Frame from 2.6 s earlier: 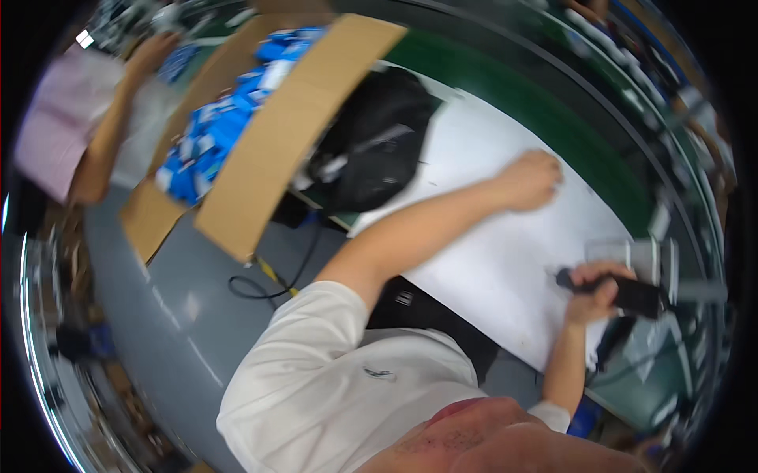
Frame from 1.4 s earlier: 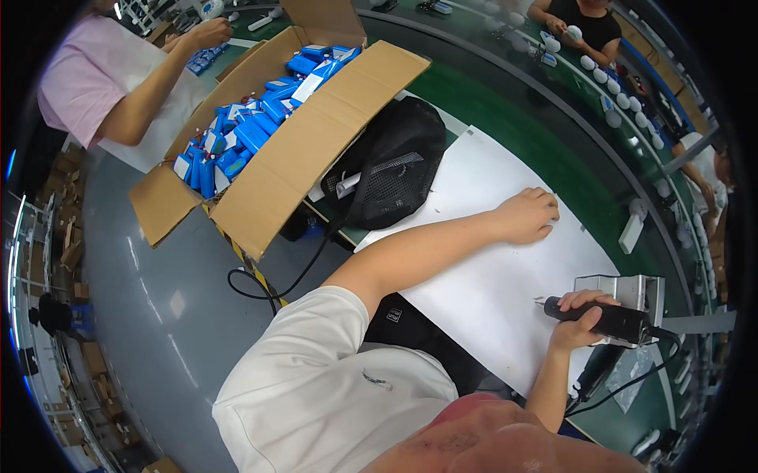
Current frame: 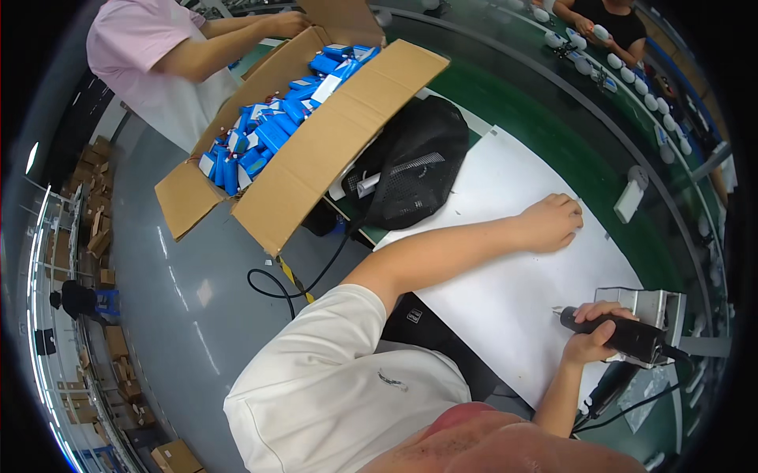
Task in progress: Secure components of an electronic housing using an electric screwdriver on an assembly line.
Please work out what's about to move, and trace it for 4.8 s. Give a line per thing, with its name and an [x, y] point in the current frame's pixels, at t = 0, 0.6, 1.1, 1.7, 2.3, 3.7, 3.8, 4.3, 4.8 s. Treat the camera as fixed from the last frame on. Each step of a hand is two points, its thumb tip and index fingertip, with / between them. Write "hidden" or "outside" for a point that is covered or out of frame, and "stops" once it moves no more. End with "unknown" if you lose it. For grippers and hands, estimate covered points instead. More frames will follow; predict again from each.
black electric screwdriver: [616, 333] [617, 335] [614, 333] [669, 386] [637, 343] [636, 339] [634, 333] [637, 319] [654, 379]
white handheld fan housing: [631, 195] [617, 173] [607, 166] [577, 302] [576, 299] [579, 301] stops
left hand: [571, 232]/[577, 225] [632, 204]/[633, 192] [612, 170]/[614, 165] [582, 285]/[581, 288] [582, 272]/[582, 287] [582, 278]/[582, 293] [582, 277]/[583, 292] [573, 264]/[578, 292] [574, 272]/[579, 300]
right hand: [612, 321]/[617, 309] [609, 325]/[616, 313] [597, 321]/[611, 311] [677, 374]/[682, 349] [651, 351]/[644, 318] [649, 354]/[639, 316] [645, 342]/[635, 308] [632, 323]/[620, 291] [661, 406]/[671, 356]

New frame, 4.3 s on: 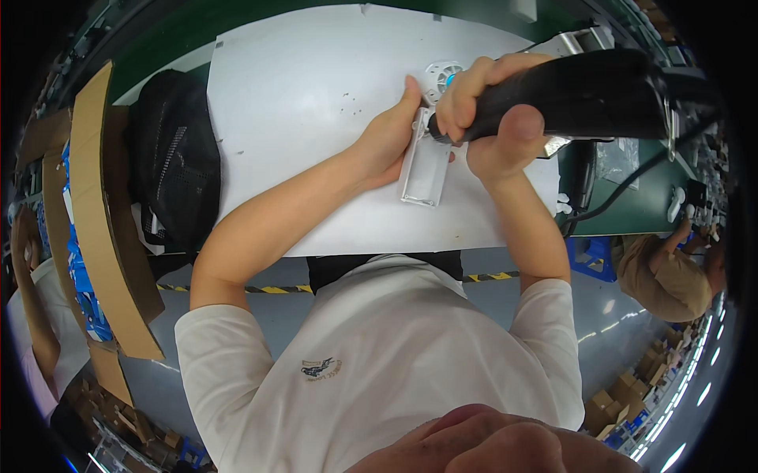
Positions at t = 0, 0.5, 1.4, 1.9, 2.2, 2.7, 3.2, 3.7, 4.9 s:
black electric screwdriver: [557, 101] [647, 178] [619, 198] [624, 207] [636, 206] [587, 170] [554, 137] [646, 133] [588, 158]
white handheld fan housing: [431, 136] [442, 138] [441, 92] outside outside outside outside hidden hidden
white handheld fan housing: [525, 8] [525, 8] [525, 8] outside outside [426, 154] [411, 156] [444, 150] [407, 144]
left hand: [414, 80]/[452, 103] [422, 88]/[460, 110] [425, 67]/[423, 59] outside outside [426, 83]/[445, 93] [427, 85]/[447, 97] [431, 88]/[449, 100] [423, 69]/[426, 70]
right hand: [552, 114]/[493, 74] [680, 218]/[657, 135] [634, 256]/[617, 159] [628, 249]/[612, 158] [644, 237]/[627, 155] [613, 199]/[582, 114] [556, 142]/[528, 93] [662, 132]/[637, 98] [608, 171]/[568, 112]

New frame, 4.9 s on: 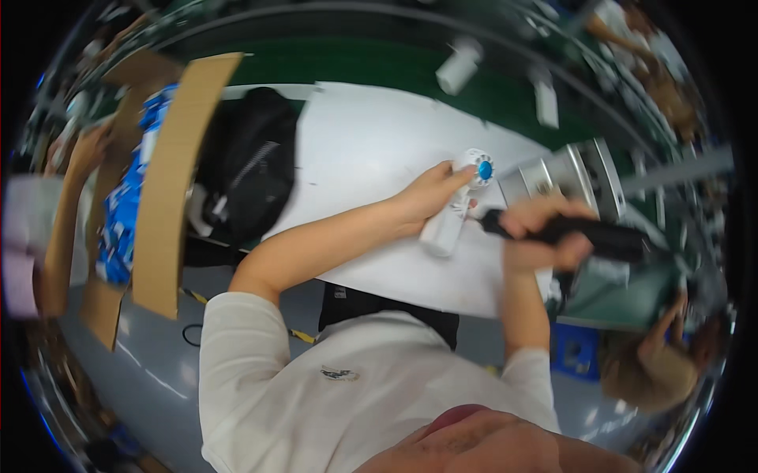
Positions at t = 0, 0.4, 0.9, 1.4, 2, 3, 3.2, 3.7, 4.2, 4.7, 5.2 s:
black electric screwdriver: [568, 234] [550, 218] [533, 215] [537, 214] [616, 223] [563, 207] [561, 204] [618, 214] [570, 213] [557, 200] [613, 203]
white handheld fan housing: [456, 203] [331, 45] [309, 39] stops
white handheld fan housing: [458, 67] [458, 67] [382, 31] [403, 25] [234, 41] stops
white handheld fan housing: [545, 97] [545, 97] [545, 97] [545, 97] hidden [469, 188] [469, 188] [497, 198] [481, 198] [483, 202] [404, 39]
left hand: [469, 162]/[470, 163] [392, 35]/[389, 20] [381, 32]/[377, 20] [405, 15]/[408, 7] [490, 66]/[473, 45] [482, 175]/[489, 182] [484, 178]/[489, 182] [489, 176]/[492, 181] [485, 175]/[492, 186] [485, 176]/[492, 196] [406, 61]/[406, 35]
right hand: [581, 242]/[559, 203] [558, 215]/[543, 189] [527, 217]/[522, 196] [520, 212]/[525, 187] [617, 208]/[620, 189] [573, 207]/[563, 181] [571, 201]/[554, 175] [626, 200]/[612, 181] [580, 210]/[564, 187] [551, 197]/[536, 175] [615, 192]/[603, 185]

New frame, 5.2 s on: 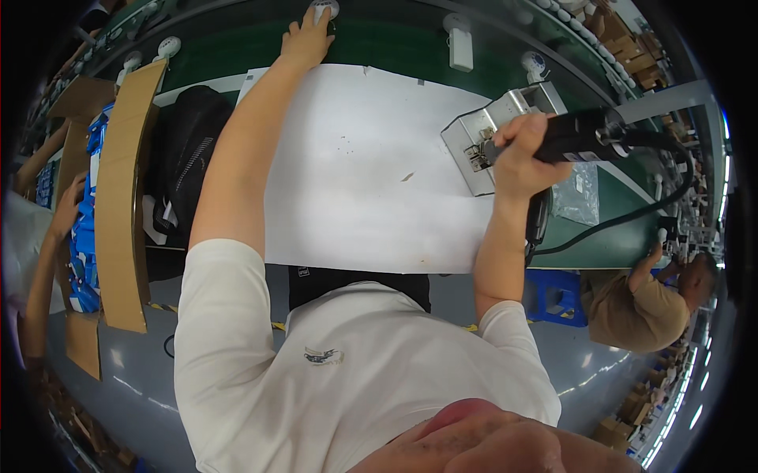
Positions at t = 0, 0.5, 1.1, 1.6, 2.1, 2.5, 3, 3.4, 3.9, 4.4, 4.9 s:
black electric screwdriver: [559, 138] [538, 176] [529, 171] [534, 184] [555, 209] [525, 185] [506, 158] [507, 134] [556, 178] [503, 152] [500, 148]
white handheld fan housing: [320, 17] [223, 38] stops
white handheld fan housing: [459, 43] [459, 43] [459, 43] [406, 12] [425, 87] [412, 146] [401, 147] [436, 147] [427, 154] [412, 157] [417, 159]
left hand: [332, 39]/[329, 14] [387, 78]/[389, 69] [385, 75]/[388, 68] [407, 39]/[402, 26] [411, 90]/[400, 76] [415, 134]/[425, 140] [415, 135]/[425, 139] [413, 137]/[426, 143] [419, 139]/[429, 145] stops
right hand: [558, 126]/[545, 122] [557, 171]/[530, 148] [542, 157]/[521, 141] [532, 191]/[513, 159] [569, 221]/[546, 173] [538, 197]/[520, 153] [516, 157]/[495, 135] [501, 136]/[484, 121] [572, 177]/[546, 144] [500, 153]/[479, 131] [493, 152]/[473, 130]

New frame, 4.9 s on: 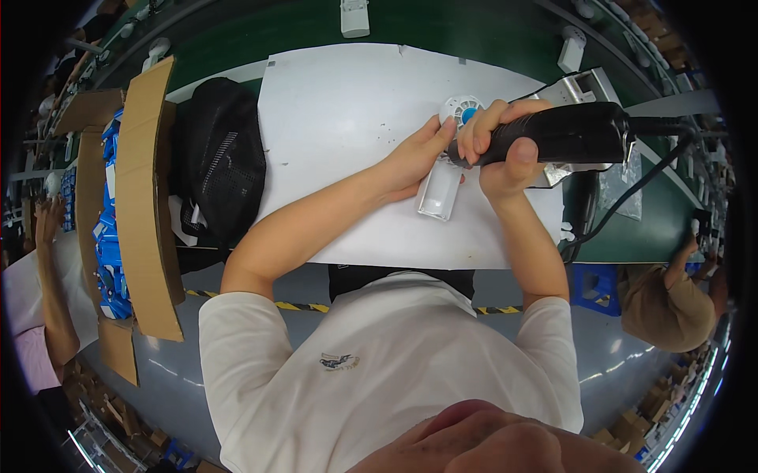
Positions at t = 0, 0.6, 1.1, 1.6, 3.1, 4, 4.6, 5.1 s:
black electric screwdriver: [542, 136] [624, 185] [616, 200] [617, 218] [607, 165] [549, 136] [605, 163] [589, 171]
white handheld fan housing: [448, 160] [372, 2] [159, 51] stops
white handheld fan housing: [571, 50] [571, 50] [542, 18] [493, 117] [461, 149] [464, 155] [462, 154] [300, 6]
left hand: [452, 120]/[463, 122] outside [528, 43]/[525, 27] [454, 94]/[459, 99] [457, 118]/[470, 130] [457, 123]/[470, 133] [455, 116]/[465, 123] [362, 14]/outside
right hand: [535, 142]/[510, 113] [614, 173]/[603, 143] [618, 229]/[599, 167] [641, 266]/[626, 186] [619, 157]/[589, 121] [534, 145]/[520, 117] [629, 168]/[601, 133] [617, 171]/[579, 143]

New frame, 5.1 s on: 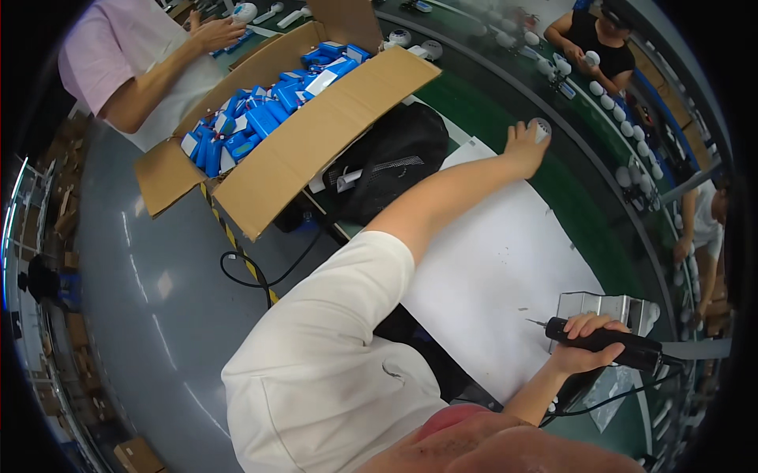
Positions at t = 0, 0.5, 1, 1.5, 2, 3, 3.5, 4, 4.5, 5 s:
black electric screwdriver: [606, 344] [599, 340] [612, 363] [615, 356] [612, 356] [592, 320] [630, 363] [598, 328] [591, 310] [599, 350]
white handheld fan housing: [534, 138] [511, 119] stops
white handheld fan housing: [650, 316] [650, 316] [650, 316] [634, 269] [610, 236] [547, 282] [551, 293] [538, 291] [529, 292] [558, 133]
left hand: [536, 162]/[548, 142] [562, 254]/[566, 241] [607, 261]/[613, 252] [618, 298]/[631, 292] [606, 239]/[604, 222] [542, 266]/[541, 284] [545, 273]/[542, 288] [545, 274]/[543, 289] [544, 270]/[542, 288] [548, 154]/[556, 126]
right hand: [623, 351]/[610, 326] [617, 341]/[605, 318] [627, 381]/[623, 349] [627, 378]/[625, 348] [626, 367]/[630, 333] [598, 321]/[593, 299] [638, 355]/[639, 335] [608, 329]/[607, 311] [591, 307]/[586, 291] [616, 358]/[610, 332]

